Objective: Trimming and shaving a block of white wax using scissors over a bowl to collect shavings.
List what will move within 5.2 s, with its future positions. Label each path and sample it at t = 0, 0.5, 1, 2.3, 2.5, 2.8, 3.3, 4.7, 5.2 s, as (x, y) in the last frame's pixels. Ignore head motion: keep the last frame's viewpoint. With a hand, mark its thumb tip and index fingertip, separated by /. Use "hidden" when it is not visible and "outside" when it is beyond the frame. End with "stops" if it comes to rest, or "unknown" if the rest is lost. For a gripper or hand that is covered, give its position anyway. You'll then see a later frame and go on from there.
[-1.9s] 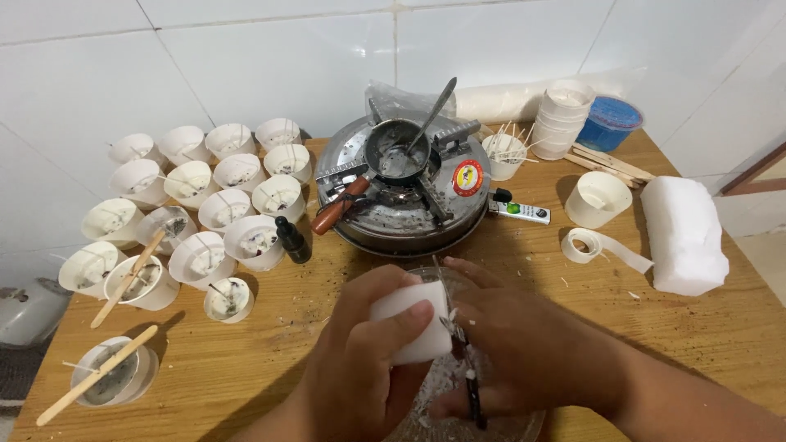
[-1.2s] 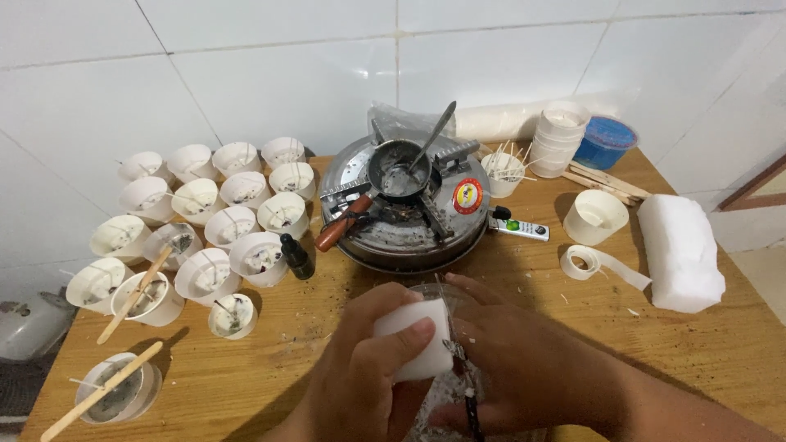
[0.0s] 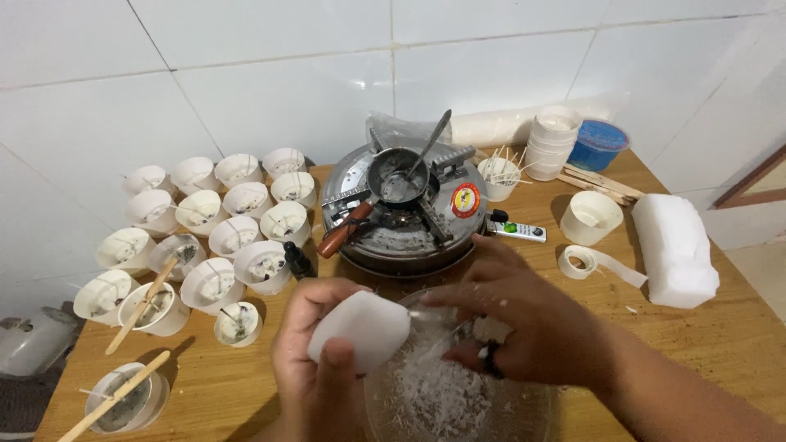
small white wax block: (360, 331) (368, 361) outside (361, 323) (366, 316) (372, 319) (392, 299) (419, 369) (414, 359)
black-handled scissors: (467, 331) (493, 335) (500, 381) (551, 334) (541, 356) (570, 354) (603, 365) (468, 374) (470, 369)
left hand: (337, 343)/(359, 299) (375, 372)/(384, 324) outside (286, 312)/(364, 294) (290, 326)/(376, 288) (307, 325)/(378, 288) (382, 316)/(394, 277) (407, 375)/(430, 330) (413, 369)/(426, 325)
right hand: (443, 350)/(421, 300) (548, 310)/(549, 330) (511, 377)/(536, 374) (565, 370)/(551, 328) (562, 379)/(533, 336) (544, 381)/(538, 322) (556, 392)/(581, 360) (431, 422)/(470, 401) (443, 392)/(474, 395)

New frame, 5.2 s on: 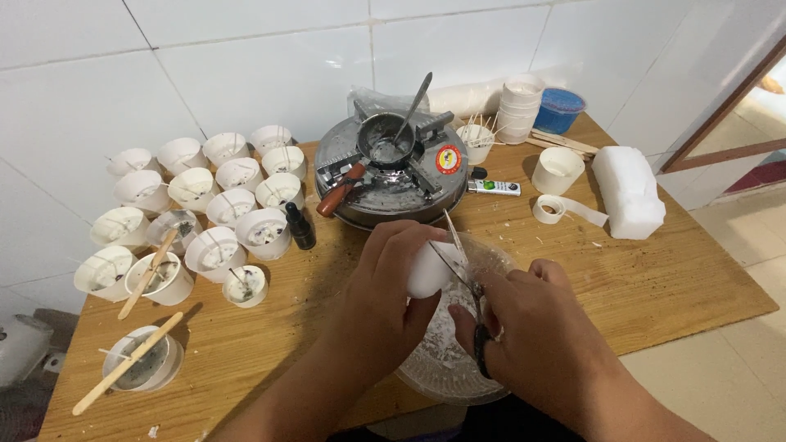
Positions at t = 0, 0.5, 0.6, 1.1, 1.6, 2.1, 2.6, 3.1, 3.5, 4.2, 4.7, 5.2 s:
right hand: (452, 313)/(480, 312) (477, 302)/(494, 308) (477, 297)/(497, 308) (471, 305)/(490, 301) (464, 321)/(469, 265) (480, 290)/(501, 303) (476, 291)/(494, 303) (473, 296)/(488, 302) (477, 296)/(494, 305) (475, 296)/(495, 309) (460, 320)/(483, 307) (452, 323)/(468, 290)

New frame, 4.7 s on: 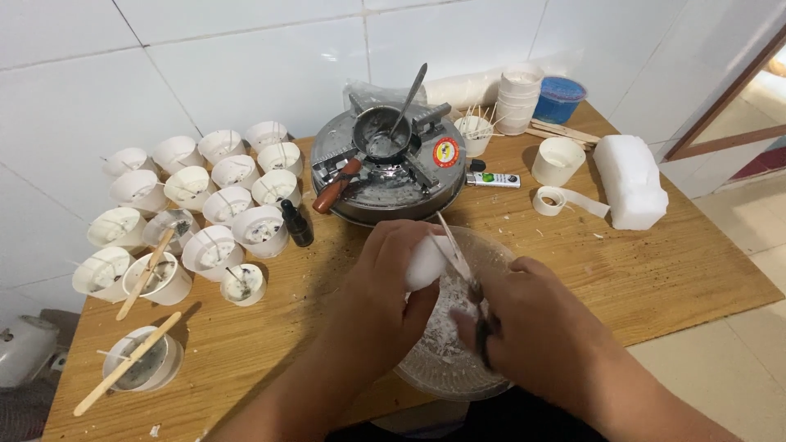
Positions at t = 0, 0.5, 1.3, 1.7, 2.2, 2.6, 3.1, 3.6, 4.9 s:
right hand: (458, 316)/(480, 302) (449, 319)/(465, 286) (447, 316)/(455, 254) (454, 312)/(471, 288) (441, 333)/(451, 250) (445, 323)/(462, 265) (444, 327)/(477, 286) (452, 308)/(466, 263) (427, 349)/(471, 290)

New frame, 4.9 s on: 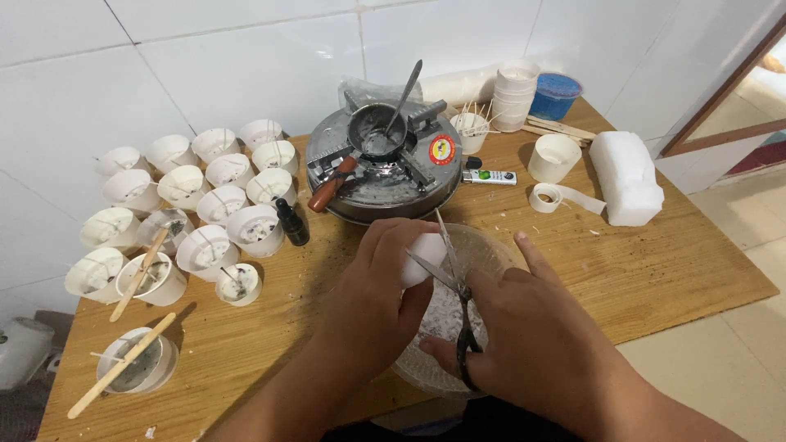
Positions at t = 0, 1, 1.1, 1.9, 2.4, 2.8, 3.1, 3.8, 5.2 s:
small white wax block: (422, 258) (424, 257) (422, 257) (419, 253) (417, 252) (417, 253) (417, 252) (417, 251) (392, 242)
black-handled scissors: (463, 292) (463, 297) (462, 296) (467, 290) (469, 288) (469, 287) (470, 287) (474, 284) (472, 277)
left hand: (421, 280)/(433, 232) (416, 287)/(433, 230) (416, 285)/(431, 228) (419, 275)/(426, 225) (419, 271)/(425, 225) (418, 272)/(423, 224) (420, 268)/(424, 224) (421, 268)/(417, 219) (406, 248)/(401, 211)
right hand: (424, 347)/(467, 287) (427, 360)/(476, 298) (438, 346)/(461, 269) (458, 318)/(491, 307) (468, 310)/(489, 300) (468, 307)/(487, 299) (469, 304)/(490, 297) (498, 307)/(493, 319) (515, 255)/(513, 269)

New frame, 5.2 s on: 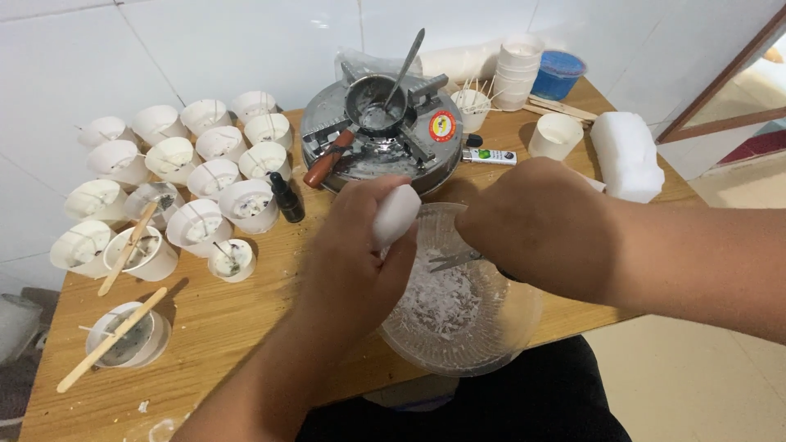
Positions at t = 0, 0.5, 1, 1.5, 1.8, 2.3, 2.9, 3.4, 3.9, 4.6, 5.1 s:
small white wax block: (394, 216) (394, 214) (399, 215) (415, 229) (408, 228) (374, 202) (367, 202) (395, 214) (408, 244) (413, 247) (417, 278)
black-handled scissors: (473, 255) (479, 257) (503, 256) (526, 270) (520, 263) (505, 206) (469, 208) (471, 205) (433, 254) (500, 197) (474, 258)
clear plastic bowl with wax shavings: (459, 290) (459, 290) (459, 290) (459, 285) (455, 276) (440, 281) stops
left hand: (408, 222)/(404, 183) (410, 224)/(402, 181) (417, 228)/(397, 186) (438, 246)/(409, 210) (437, 242)/(409, 209) (406, 208)/(388, 195) (376, 203)/(360, 185) (421, 222)/(400, 201) (427, 275)/(426, 238) (436, 254)/(424, 232) (420, 250)/(410, 241)
right hand: (517, 234)/(515, 248) (537, 229)/(534, 260) (571, 251)/(536, 234) (550, 304)/(547, 270) (551, 296)/(536, 260) (543, 252)/(503, 230) (477, 251)/(463, 234) (467, 248)/(455, 215) (447, 308)/(437, 241) (505, 236)/(546, 209) (504, 279)/(503, 253)

